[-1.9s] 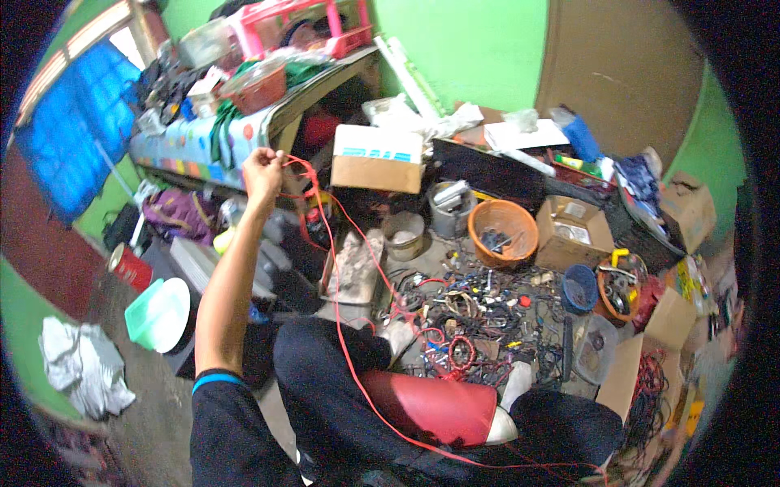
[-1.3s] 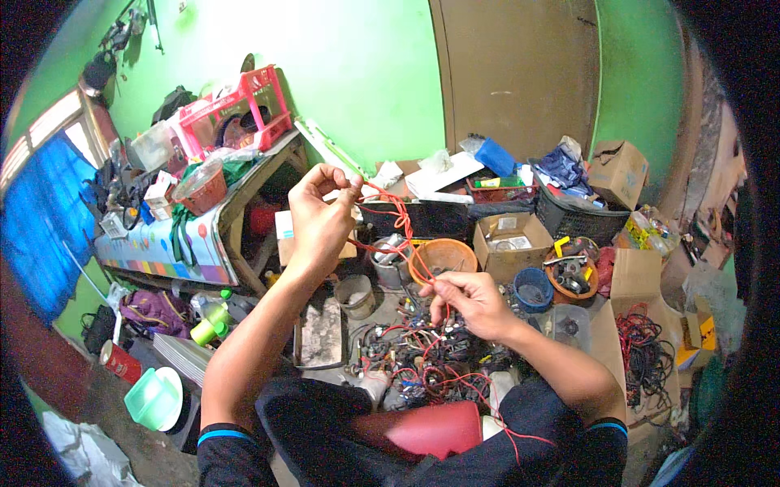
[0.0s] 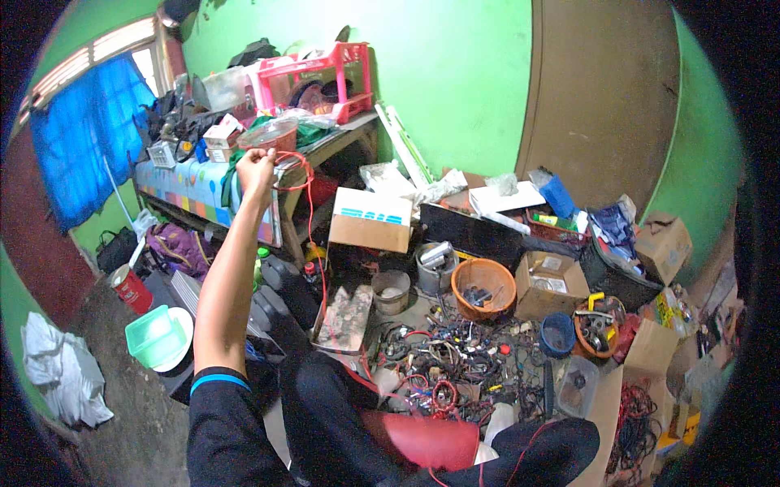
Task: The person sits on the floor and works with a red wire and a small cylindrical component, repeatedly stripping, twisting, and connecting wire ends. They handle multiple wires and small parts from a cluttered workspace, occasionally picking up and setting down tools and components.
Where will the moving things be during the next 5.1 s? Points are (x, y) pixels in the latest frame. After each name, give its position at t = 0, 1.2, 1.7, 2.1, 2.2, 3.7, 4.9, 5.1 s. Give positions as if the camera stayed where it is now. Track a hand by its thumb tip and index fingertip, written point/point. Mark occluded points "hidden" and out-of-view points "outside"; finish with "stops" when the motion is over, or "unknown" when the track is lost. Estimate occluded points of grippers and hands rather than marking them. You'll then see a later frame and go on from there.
long red wire: (306, 174) (498, 313) (400, 245) (315, 215) (318, 206) (414, 195) (488, 265) (486, 265)
left hand: (272, 148)/(268, 155) (473, 274)/(466, 271) (365, 217)/(363, 217) (291, 193)/(288, 193) (295, 177)/(293, 175) (382, 146)/(384, 142) (444, 247)/(456, 236) (443, 262)/(456, 252)
right hand: (654, 463)/(659, 460) (509, 326)/(510, 322) (657, 325)/(660, 317) unknown

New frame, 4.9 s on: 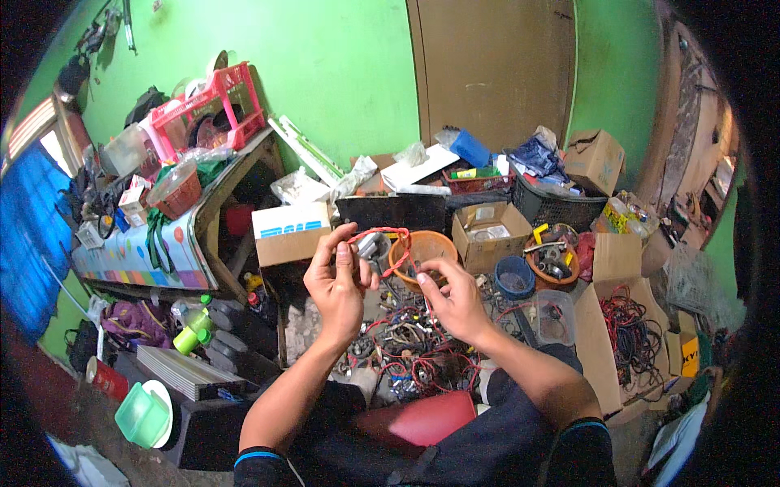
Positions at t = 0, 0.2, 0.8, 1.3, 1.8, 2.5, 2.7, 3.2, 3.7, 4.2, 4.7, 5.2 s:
long red wire: (400, 243) (399, 245) (423, 279) (408, 258) (253, 272) (401, 276) (410, 295) (421, 284) (324, 242) (408, 287) (357, 248) (383, 272)
left hand: (346, 242)/(356, 227) (351, 256)/(363, 242) (404, 272)/(404, 276) (376, 252)/(376, 260) (228, 259)/(227, 265) (371, 250)/(375, 254) (391, 262)/(393, 264) (390, 249)/(394, 254) (264, 222)/(275, 230) (376, 250)/(378, 261) (308, 225)/(317, 234) (344, 241)/(349, 249)
right hand: (423, 278)/(426, 271) (422, 286)/(418, 283) (438, 289)/(429, 277) (584, 206)/(573, 192) (697, 257)/(692, 256) (396, 312)/(383, 285) (398, 299)/(389, 262) (405, 293)/(394, 284) (562, 256)/(570, 252) (395, 317)/(371, 292) (546, 270)/(546, 261) (410, 282)/(402, 283)

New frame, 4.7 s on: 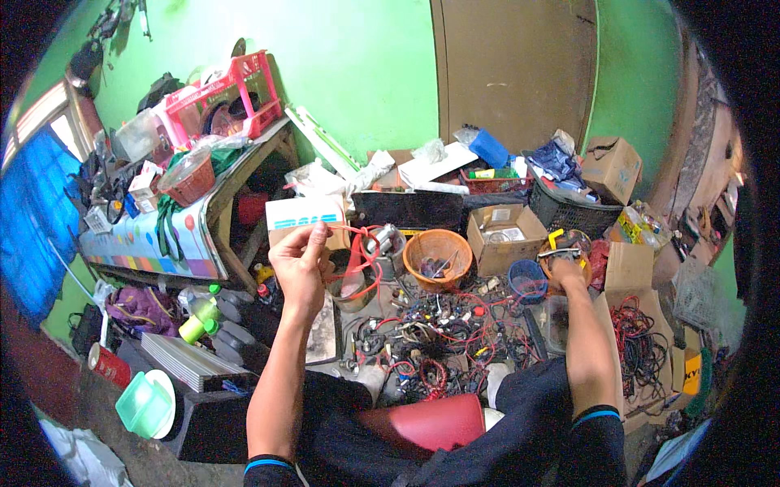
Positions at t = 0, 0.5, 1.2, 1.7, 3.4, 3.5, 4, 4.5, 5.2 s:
long red wire: (369, 246) (398, 272) (392, 252) (412, 259) (389, 274) (395, 269) (371, 262) (420, 316) (355, 272)
left hand: (322, 222)/(331, 231) (358, 239)/(363, 248) (350, 233)/(353, 238) (403, 261)/(401, 263) (355, 253)/(359, 249) (361, 249)/(364, 243) (337, 253)/(328, 242) (409, 303)/(407, 293) (312, 250)/(308, 250)
right hand: (555, 276)/(555, 266) (422, 283)/(413, 284) (410, 280)/(410, 269) (418, 267)/(419, 246) (515, 214)/(519, 214) (433, 258)/(440, 253) (464, 247)/(463, 267) (403, 307)/(386, 272) (546, 248)/(539, 234)

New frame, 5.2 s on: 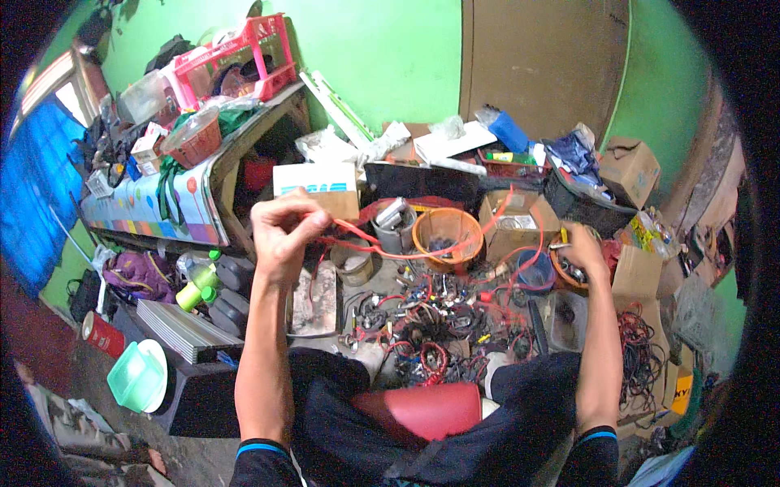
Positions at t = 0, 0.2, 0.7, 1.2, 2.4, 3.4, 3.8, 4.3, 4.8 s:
long red wire: (372, 245) (418, 276) (402, 246) (407, 270) (426, 247) (427, 249) (426, 241) (412, 221) (421, 225)
left hand: (330, 217)/(325, 217) (396, 248)/(389, 241) (365, 222)/(358, 222) (381, 238)/(373, 236) (397, 207)/(390, 222) (391, 203)/(387, 219) (384, 200)/(387, 220) (365, 189)/(370, 209) (395, 202)/(392, 213)
right hand: (570, 242)/(564, 226) (446, 248)/(431, 226) (608, 226)/(605, 230) (444, 270)/(431, 267) (511, 233)/(504, 213) (431, 294)/(406, 278) (441, 257)/(429, 244) (465, 257)/(464, 259) (442, 250)/(442, 240)

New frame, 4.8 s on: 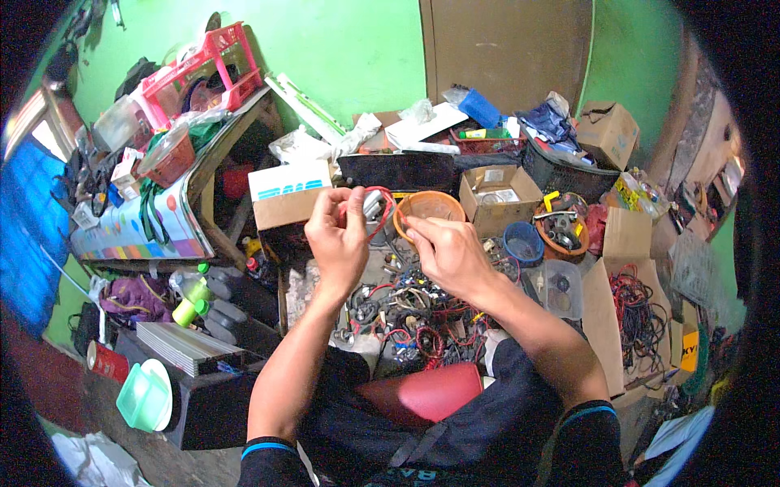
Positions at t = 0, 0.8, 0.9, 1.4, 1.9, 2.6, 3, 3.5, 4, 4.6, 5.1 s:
long red wire: (389, 209) (347, 203) (336, 210) (406, 256) (406, 249) (391, 247) (404, 250) (357, 223) (401, 255) (377, 241) (362, 233)
left hand: (359, 191)/(358, 201) (284, 173)/(291, 185) (280, 177)/(284, 187) (381, 208)/(377, 215) (372, 203)/(370, 211) (359, 209)/(357, 214) (370, 206)/(368, 214) (306, 189)/(310, 200) (375, 220)/(373, 222) (341, 199)/(342, 205) (318, 196)/(320, 202)
right hand: (413, 232)/(412, 222) (561, 138)/(551, 152) (588, 147)/(578, 156) (398, 280)/(374, 263) (440, 233)/(413, 245) (425, 225)/(414, 212) (428, 239)/(417, 227) (505, 219)/(509, 214) (401, 266)/(384, 265) (469, 210)/(460, 198) (471, 227)/(477, 222)

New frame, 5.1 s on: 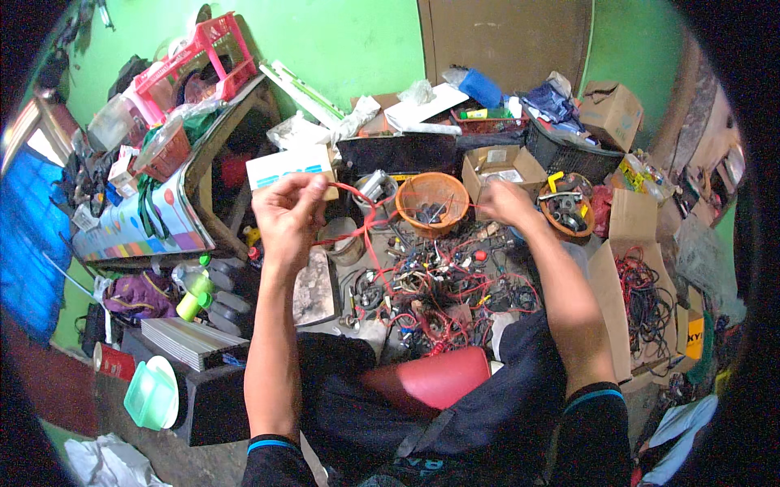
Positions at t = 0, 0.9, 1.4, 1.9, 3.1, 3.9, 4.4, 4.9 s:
long red wire: (370, 215) (418, 243) (387, 222) (408, 251) (406, 253) (385, 208) (412, 211) (427, 219)
left hand: (323, 177)/(326, 184) (388, 195)/(385, 201) (347, 183)/(347, 190) (383, 201)/(380, 206) (378, 199)/(375, 204) (331, 169)/(334, 184) (401, 200)/(398, 206) (377, 180)/(380, 193)
right hand: (482, 209)/(488, 204) (405, 272)/(395, 270) (501, 217)/(503, 205) (397, 271)/(382, 258) (408, 260)/(398, 258) (415, 217)/(401, 222) (429, 206)/(434, 194) (422, 219)/(417, 230)

